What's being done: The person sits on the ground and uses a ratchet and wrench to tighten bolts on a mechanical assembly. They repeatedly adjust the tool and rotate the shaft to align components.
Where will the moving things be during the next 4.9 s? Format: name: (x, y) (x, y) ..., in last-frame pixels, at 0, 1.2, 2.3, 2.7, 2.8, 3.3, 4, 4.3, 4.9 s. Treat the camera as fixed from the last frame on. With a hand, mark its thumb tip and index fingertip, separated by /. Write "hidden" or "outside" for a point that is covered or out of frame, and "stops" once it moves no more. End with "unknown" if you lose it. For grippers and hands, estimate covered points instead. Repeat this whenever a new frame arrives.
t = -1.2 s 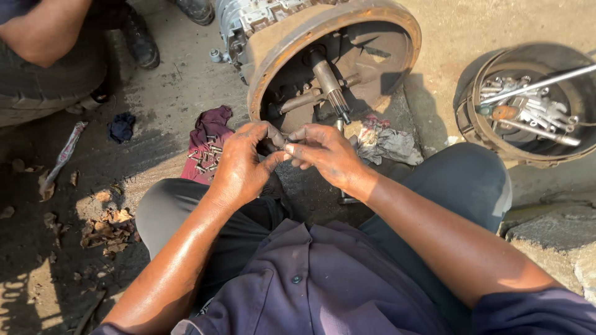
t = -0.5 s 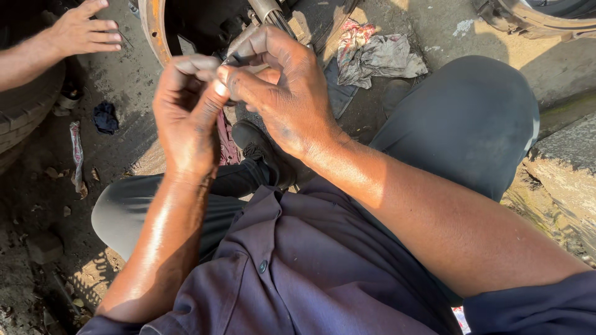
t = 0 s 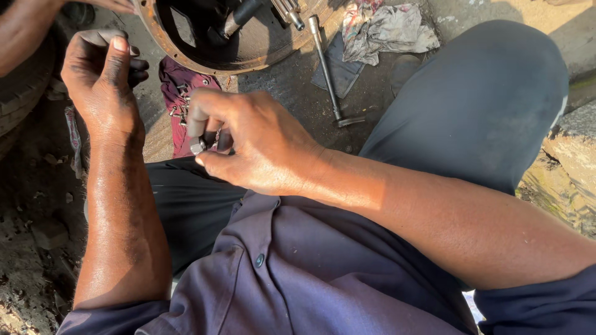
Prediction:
small metal bolt: (197, 146) (269, 64) hidden hidden hidden hidden hidden hidden hidden
left hand: (119, 37)/(119, 46) outside outside outside outside outside outside outside outside
right hand: (200, 158)/(203, 136) (272, 74)/(274, 65) (215, 14)/outside (215, 17)/(217, 1) (214, 17)/(216, 2) (219, 19)/(221, 4) (228, 19)/(229, 6) (231, 21)/(233, 8) (227, 18)/(228, 6)

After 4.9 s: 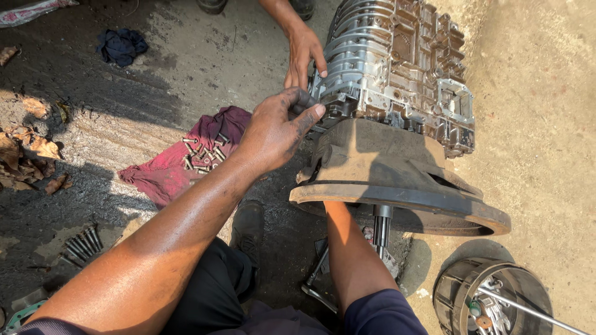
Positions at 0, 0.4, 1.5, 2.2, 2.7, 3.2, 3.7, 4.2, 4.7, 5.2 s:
small metal bolt: hidden hidden hidden hidden hidden hidden (368, 228) (369, 251) (343, 242) (336, 220)
left hand: (321, 110)/(311, 111) (326, 113)/(315, 110) (322, 130)/(311, 130) (318, 135)/(305, 135) (304, 130)/(294, 131) (307, 131)/(293, 134) (334, 220)/(349, 232) (374, 258)/(371, 252) (343, 242)/(341, 238) (348, 229)/(351, 219)
right hand: (315, 160)/(321, 154) (314, 163)/(320, 157) (316, 158)/(320, 153) (319, 160)/(323, 155) (320, 161)/(324, 158) (325, 156)/(329, 152) (368, 235)/(370, 228) (373, 251)/(366, 250) (351, 246)/(348, 241) (383, 287)/(387, 266)

